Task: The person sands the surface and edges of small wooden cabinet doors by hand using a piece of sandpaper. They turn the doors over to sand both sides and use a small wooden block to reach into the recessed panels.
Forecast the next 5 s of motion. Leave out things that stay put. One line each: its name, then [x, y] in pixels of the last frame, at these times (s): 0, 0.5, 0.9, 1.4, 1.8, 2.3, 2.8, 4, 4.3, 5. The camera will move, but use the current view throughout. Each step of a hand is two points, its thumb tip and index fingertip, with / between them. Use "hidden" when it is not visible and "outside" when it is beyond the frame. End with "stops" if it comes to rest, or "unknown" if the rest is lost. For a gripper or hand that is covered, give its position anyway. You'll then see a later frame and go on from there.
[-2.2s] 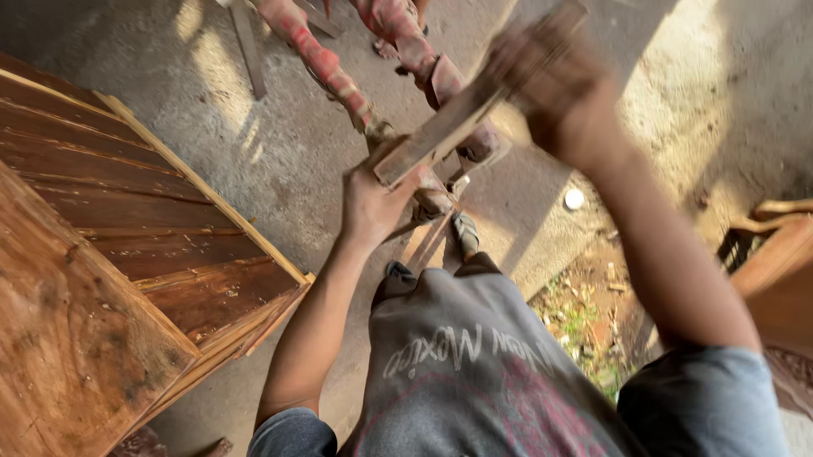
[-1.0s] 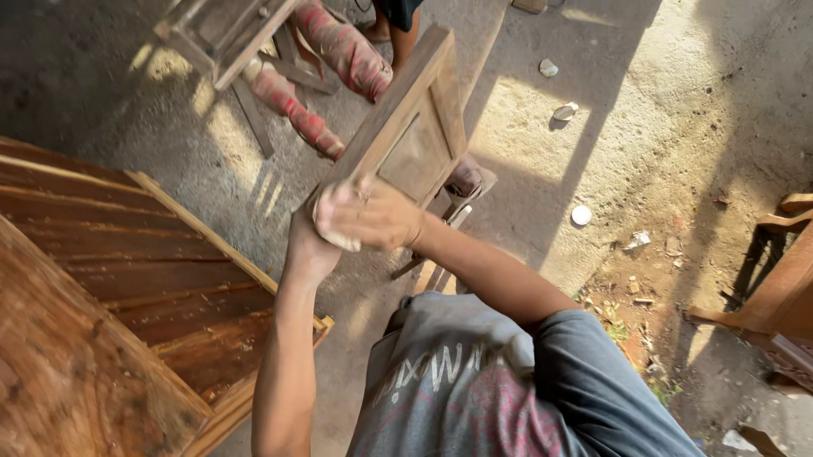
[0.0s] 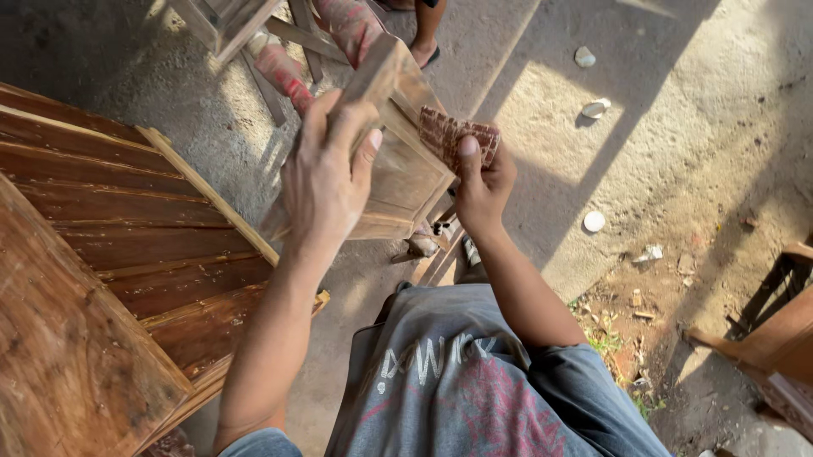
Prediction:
small wooden cabinet door: [387, 159] [366, 156] [374, 152] [383, 144] [383, 152] [377, 149] [379, 151] [386, 149] [390, 155] [377, 152]
folded piece of sandpaper: [455, 137] [418, 167] [437, 153] [431, 173] [431, 141] [433, 140] [432, 128] [439, 115] [441, 118] [558, 197]
left hand: [376, 134]/[361, 101] [406, 175]/[381, 154] [411, 165]/[387, 150] [401, 170]/[397, 164] [387, 148]/[353, 107] [372, 140]/[346, 105] [364, 133]/[350, 104] [363, 139]/[349, 104] [366, 144]/[353, 107] [341, 226]/[292, 200]
right hand: [471, 145]/[462, 138] [439, 146]/[426, 165] [435, 163]/[430, 155] [410, 184]/[429, 156] [416, 133]/[430, 130] [418, 126]/[432, 132] [417, 117]/[430, 122] [423, 119]/[437, 121] [422, 119]/[438, 124] [550, 183]/[556, 193]

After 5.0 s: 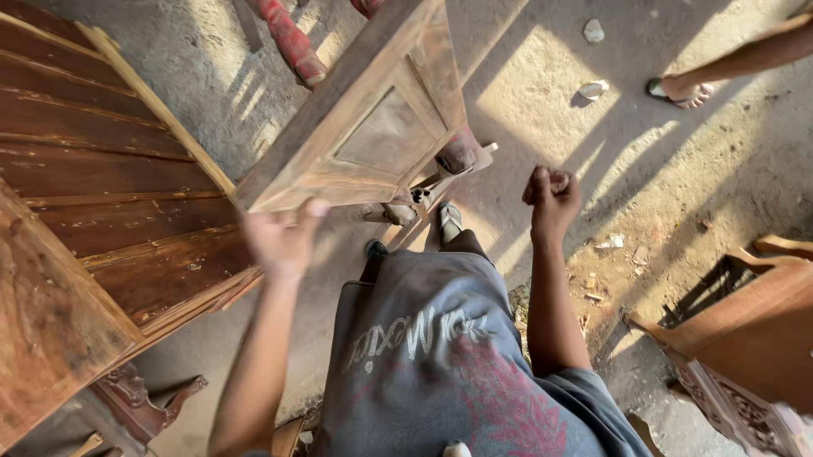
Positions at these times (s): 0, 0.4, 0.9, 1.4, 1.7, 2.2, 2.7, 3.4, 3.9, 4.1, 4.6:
small wooden cabinet door: [371, 121] [429, 117] [434, 130] [469, 103] [465, 110] [461, 111] [460, 113] [464, 116] [457, 121] [460, 115] [461, 113]
folded piece of sandpaper: [549, 185] [535, 167] [481, 133] [496, 125] [495, 128] [496, 122] [500, 116] [498, 110] [504, 114] stops
left hand: [324, 202]/[267, 166] [424, 92]/[386, 59] [450, 111]/[427, 87] [497, 84]/[484, 46] [500, 89]/[487, 49] [498, 89]/[486, 41] [499, 88]/[487, 40] [502, 86]/[490, 38] [498, 86]/[486, 39] [505, 81]/[494, 28] [504, 79]/[493, 29]
right hand: [543, 169]/[547, 180] [528, 157]/[524, 159] [474, 122]/[470, 133] [489, 108]/[484, 117] [490, 110]/[486, 117] [487, 107]/[481, 113] [491, 105]/[485, 117] [494, 108]/[499, 105] [496, 103]/[498, 105] [490, 111]/[492, 117] [489, 106]/[485, 111]

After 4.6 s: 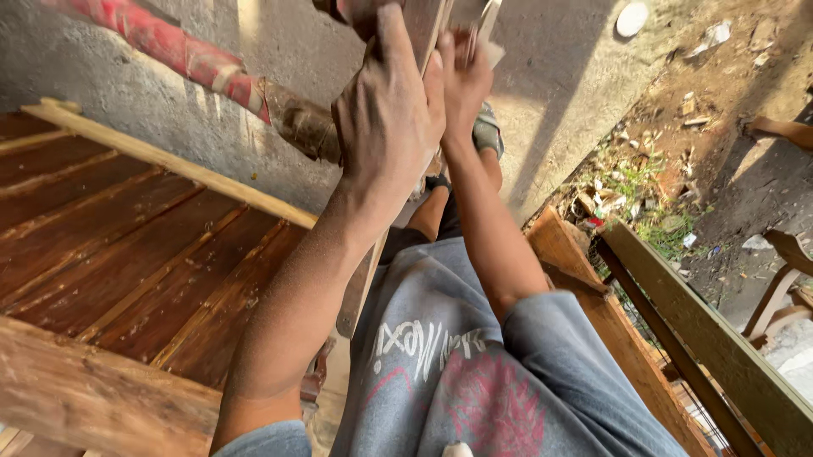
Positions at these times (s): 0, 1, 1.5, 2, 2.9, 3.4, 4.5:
small wooden cabinet door: [396, 140] [362, 140] [352, 188] [368, 210] [460, 173] [486, 149] [434, 93]
folded piece of sandpaper: [465, 44] [446, 88] [635, 60] [396, 147] [463, 153] outside [534, 15]
left hand: [432, 58]/[382, 3] [367, 56]/[311, 16] [353, 245]/[327, 235] [372, 230]/[344, 217] [431, 242]/[406, 229] [400, 252]/[410, 226] [434, 190]/[420, 193]
right hand: [445, 40]/[444, 42] [445, 98]/[451, 83] [611, 59]/[615, 47] [432, 149]/[388, 151] [483, 172]/[462, 178] outside [551, 17]/[522, 12]

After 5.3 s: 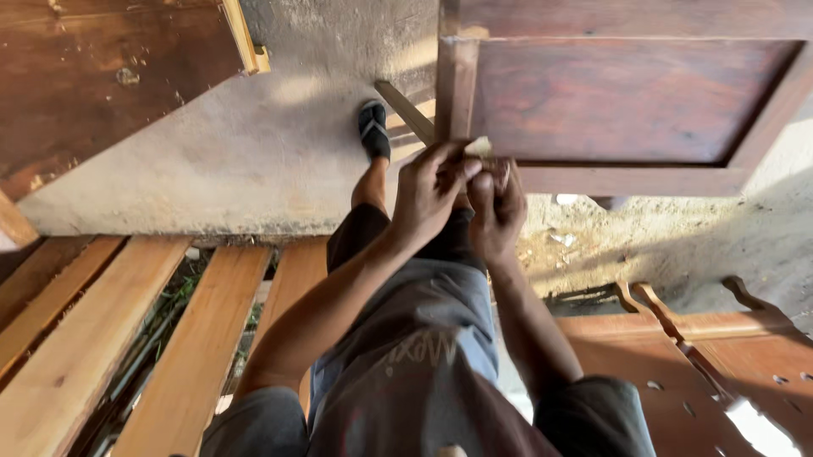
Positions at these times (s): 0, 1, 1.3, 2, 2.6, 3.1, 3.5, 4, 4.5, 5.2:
small wooden cabinet door: [622, 102] [572, 84] [542, 79] [518, 106] [513, 104] [513, 102] [518, 103] [520, 104] [518, 103] [510, 97]
folded piece of sandpaper: [485, 160] [489, 68] [478, 56] [460, 64] [456, 45] [456, 44] [450, 50] [440, 52] [445, 50] [505, 40]
left hand: [468, 166]/[467, 154] [479, 94]/[414, 44] [460, 81]/[394, 42] [462, 88]/[394, 48] [458, 85]/[391, 54] [457, 81]/[398, 54] [455, 83]/[398, 60] [457, 86]/[398, 59] [451, 80]/[392, 57] [442, 79]/[383, 57]
right hand: [488, 180]/[480, 171] [496, 70]/[491, 51] [479, 45]/[471, 35] [468, 39]/[448, 43] [451, 37]/[452, 34] [455, 33]/[460, 35] [447, 40]/[446, 43] [447, 41]/[436, 50] [438, 39]/[431, 44] [469, 39]/[490, 28]

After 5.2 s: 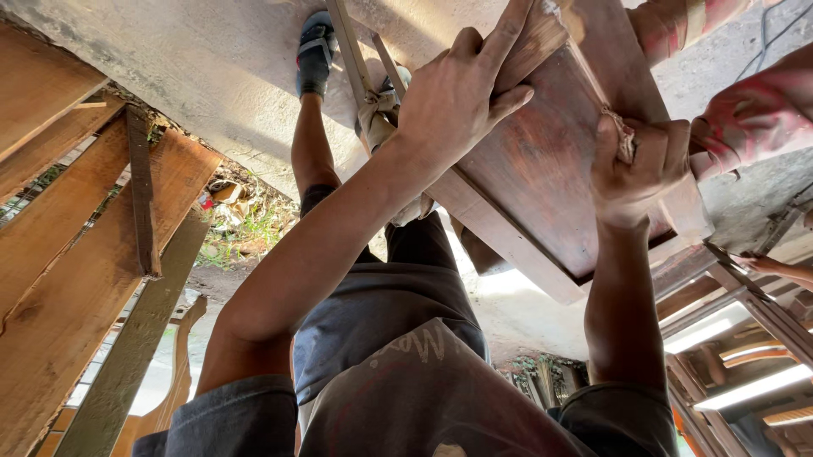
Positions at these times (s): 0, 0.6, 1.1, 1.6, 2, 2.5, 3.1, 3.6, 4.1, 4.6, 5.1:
small wooden cabinet door: [553, 152] [571, 159] [604, 184] [578, 171] [576, 181] [591, 169] [606, 155] [602, 186] [592, 187] [621, 172] [591, 172]
folded piece of sandpaper: [621, 137] [685, 231] [554, 92] [515, 192] [457, 172] [525, 223] [559, 219] [633, 312] [531, 260] [575, 216] [545, 170]
left hand: [538, 94]/outside [529, 102]/outside [534, 83]/[520, 7] [536, 89]/[525, 4] [534, 90]/outside [535, 68]/outside [533, 45]/outside [553, 101]/[558, 28] [603, 147]/[673, 164] [655, 119]/[710, 146] [628, 152]/[683, 155]
right hand: [602, 97]/[620, 103] [676, 221]/[679, 234] [547, 91]/[542, 95] [494, 193]/[495, 191] [465, 183]/[474, 182] [505, 211]/[516, 211] [545, 207]/[540, 208] [622, 292]/[616, 292] [525, 249]/[550, 248] [563, 210]/[587, 218] [528, 160]/[546, 184]

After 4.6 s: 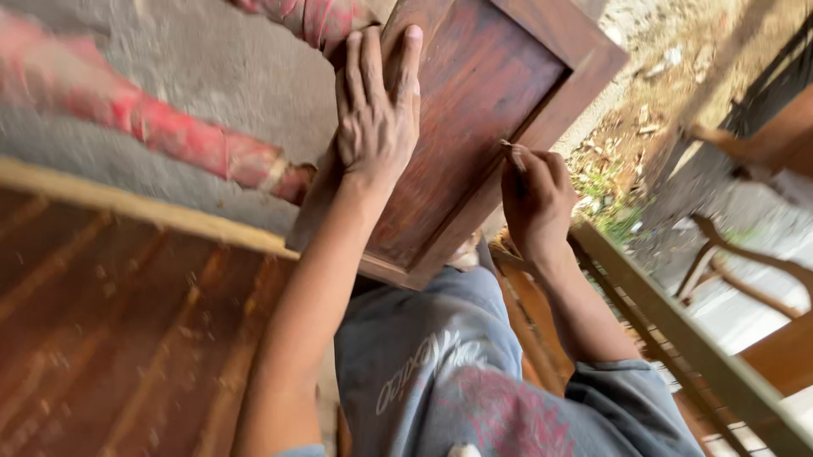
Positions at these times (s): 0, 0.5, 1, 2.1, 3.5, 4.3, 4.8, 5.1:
small wooden cabinet door: [455, 121] [486, 96] [489, 96] [493, 88] [488, 87] [488, 87] [478, 97] [472, 93]
folded piece of sandpaper: [512, 150] [495, 130] [482, 156] [547, 54] [555, 44] [465, 144] [484, 122] [528, 34]
left hand: [410, 83]/[409, 35] [469, 37]/outside [483, 33]/outside [477, 40]/outside [476, 37]/outside [466, 30]/outside [466, 26]/outside [463, 28]/outside
right hand: [503, 165]/[508, 145] [482, 153]/[509, 129] [494, 163]/[518, 132] [542, 82]/[560, 54] [557, 77]/[563, 46] [466, 169]/[487, 132] [475, 144]/[488, 113] [530, 54]/[545, 21]

